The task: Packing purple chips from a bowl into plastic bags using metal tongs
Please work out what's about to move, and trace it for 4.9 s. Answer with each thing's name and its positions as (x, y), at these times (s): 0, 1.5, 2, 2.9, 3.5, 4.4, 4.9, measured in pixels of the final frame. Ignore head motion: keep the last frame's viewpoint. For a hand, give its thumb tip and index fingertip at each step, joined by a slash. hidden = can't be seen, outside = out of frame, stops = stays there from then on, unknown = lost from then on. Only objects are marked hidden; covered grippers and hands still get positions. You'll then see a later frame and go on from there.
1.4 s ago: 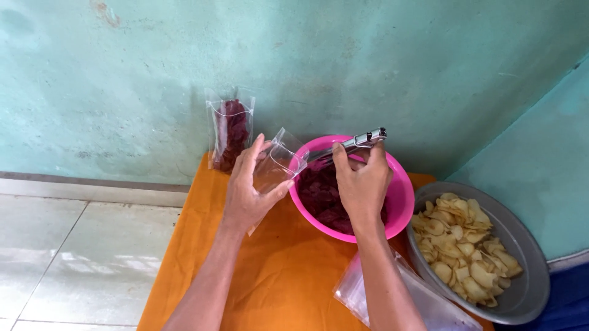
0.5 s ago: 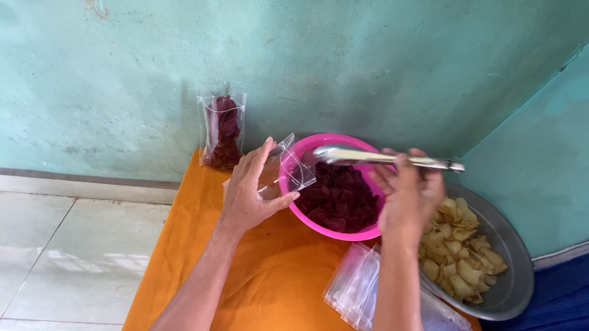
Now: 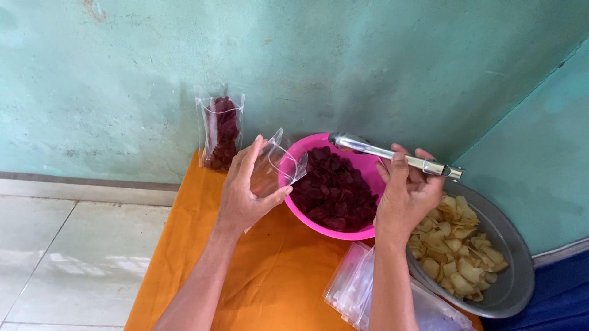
metal tongs: (394, 156) (411, 162) (392, 160) (386, 162) (369, 162) (374, 162) (398, 159)
open clear plastic bag: (272, 170) (286, 178) (259, 173) (274, 172) (275, 172) (283, 173) (270, 166)
left hand: (292, 191)/(262, 138) (301, 206)/(276, 146) (276, 179)/(228, 134) (286, 190)/(251, 138) (285, 191)/(253, 139) (294, 200)/(268, 143) (277, 188)/(249, 141)
right hand: (398, 153)/(416, 152) (432, 162)/(443, 153) (388, 157)/(410, 150) (375, 164)/(392, 152) (361, 165)/(377, 152) (388, 159)/(400, 153) (404, 156)/(422, 155)

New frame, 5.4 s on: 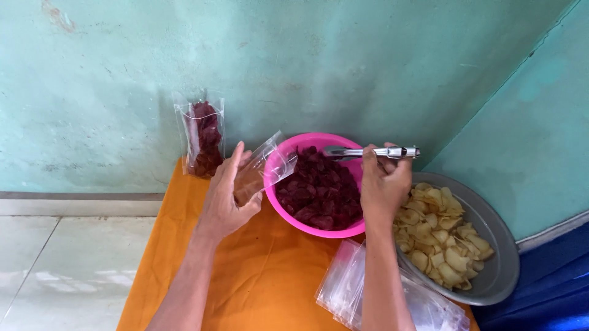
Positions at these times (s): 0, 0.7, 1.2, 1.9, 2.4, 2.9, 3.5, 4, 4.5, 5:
metal tongs: (370, 153) (350, 149) (377, 151) (373, 153) (369, 162) (353, 168) (359, 162) (353, 164) (365, 164) (383, 157)
open clear plastic bag: (262, 172) (265, 167) (269, 170) (252, 164) (253, 173) (261, 177) (263, 176) (263, 176) (262, 176) (273, 180)
left hand: (260, 198)/(241, 145) (268, 196)/(245, 146) (272, 198)/(248, 146) (263, 193)/(226, 142) (258, 195)/(239, 153) (264, 198)/(248, 157) (265, 198)/(250, 156) (267, 197)/(250, 155) (266, 196)/(248, 154) (277, 208)/(259, 155)
right hand: (367, 151)/(386, 146) (342, 149)/(357, 144) (391, 150)/(403, 147) (376, 150)/(398, 146) (373, 153)/(406, 135) (353, 158)/(380, 148) (358, 155)/(385, 142) (350, 156)/(375, 142) (374, 155)/(397, 146) (402, 153)/(429, 142)

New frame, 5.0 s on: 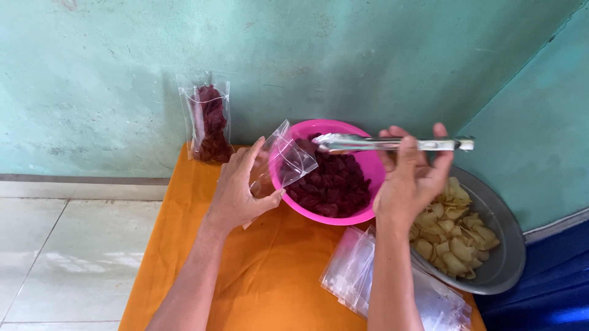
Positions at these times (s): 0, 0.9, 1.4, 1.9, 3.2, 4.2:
metal tongs: (393, 143) (378, 143) (379, 149) (377, 155) (393, 143) (344, 150)
open clear plastic bag: (279, 165) (267, 158) (268, 158) (271, 160) (246, 153) (255, 158)
left hand: (283, 194)/(265, 140) (269, 177)/(249, 135) (271, 179)/(249, 135) (276, 186)/(253, 135) (264, 175)/(230, 133) (260, 175)/(238, 132)
right hand: (413, 139)/(442, 129) (381, 137)/(398, 130) (373, 143)/(397, 133) (379, 145)/(402, 129) (422, 142)/(435, 144) (340, 152)/(355, 136)

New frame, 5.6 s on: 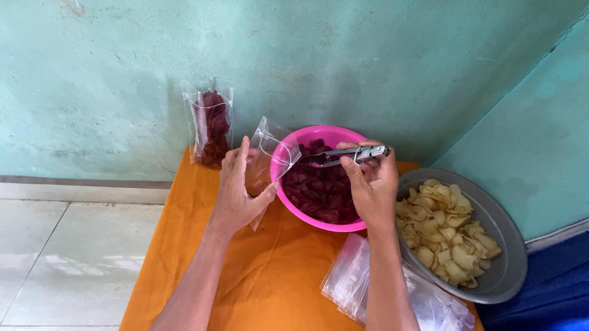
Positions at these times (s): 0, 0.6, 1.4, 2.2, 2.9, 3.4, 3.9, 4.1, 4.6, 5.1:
metal tongs: (348, 155) (388, 150) (390, 148) (363, 142) (358, 161) (386, 150) (370, 148) (386, 148) (384, 150) (362, 146)
open clear plastic bag: (269, 164) (271, 166) (247, 157) (261, 158) (264, 160) (269, 162) stops
left hand: (277, 187)/(248, 138) (279, 190)/(253, 139) (267, 179)/(220, 131) (272, 183)/(237, 135) (272, 185)/(240, 137) (277, 190)/(243, 138) stops
right hand: (343, 158)/(360, 145) (408, 145)/(426, 148) (410, 149)/(433, 147) (370, 141)/(391, 125) (351, 166)/(364, 148) (420, 148)/(428, 146) (409, 149)/(417, 145) (418, 151)/(428, 150) (397, 146)/(412, 147) (369, 139)/(386, 137)

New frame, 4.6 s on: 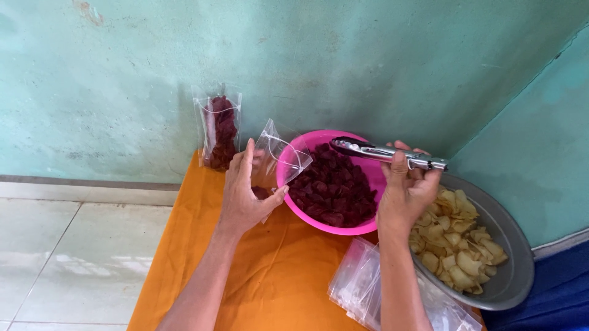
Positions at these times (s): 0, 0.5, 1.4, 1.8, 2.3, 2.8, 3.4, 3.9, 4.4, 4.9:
metal tongs: (388, 154) (367, 150) (403, 148) (385, 148) (391, 152) (371, 154) (381, 155) (383, 160) (381, 162) (392, 159)
open clear plastic bag: (277, 165) (277, 166) (279, 163) (278, 162) (262, 164) (265, 156) (268, 158) (267, 160) (274, 161) (274, 159)
left hand: (287, 192)/(251, 141) (288, 192)/(253, 141) (287, 191)/(254, 140) (286, 190)/(253, 140) (277, 186)/(243, 142) stops
right hand: (402, 151)/(417, 152) (374, 144)/(391, 142) (438, 149)/(441, 151) (418, 149)/(426, 148) (419, 151)/(427, 154) (406, 155)/(412, 156) (410, 155)/(421, 157) (396, 160)/(413, 161) (393, 161)/(409, 160) (401, 157)/(421, 159)

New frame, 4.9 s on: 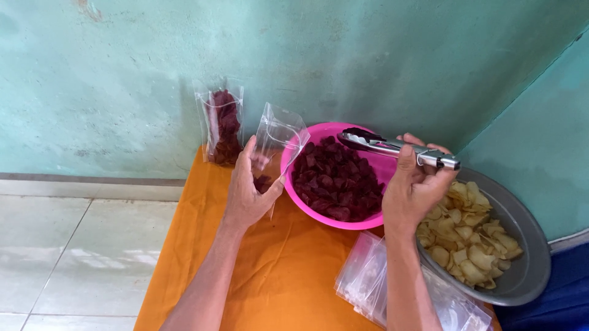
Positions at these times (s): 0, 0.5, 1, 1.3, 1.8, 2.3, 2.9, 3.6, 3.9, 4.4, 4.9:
metal tongs: (399, 149) (385, 152) (390, 151) (397, 149) (393, 149) (382, 150) (360, 153) (389, 145) stops
open clear plastic bag: (277, 152) (278, 152) (276, 153) (276, 154) (276, 162) (281, 168) (273, 169) (279, 171) (283, 169) (281, 169) (288, 175)
left hand: (282, 178)/(253, 137) (282, 178)/(255, 138) (282, 179)/(254, 139) (281, 179)/(254, 140) (289, 194)/(256, 140) (304, 198)/(257, 133) (294, 188)/(253, 130) (298, 192)/(261, 132) (301, 192)/(265, 133) (300, 193)/(262, 133) (304, 198)/(268, 137)
right hand: (408, 147)/(429, 149) (388, 148)/(410, 147) (410, 149)/(425, 150) (416, 149)/(433, 152) (416, 150)/(432, 152) (394, 148)/(413, 148) (365, 148)/(385, 144) (416, 141)/(426, 147) (428, 147)/(433, 149) (421, 146)/(434, 149) (399, 148)/(417, 144)

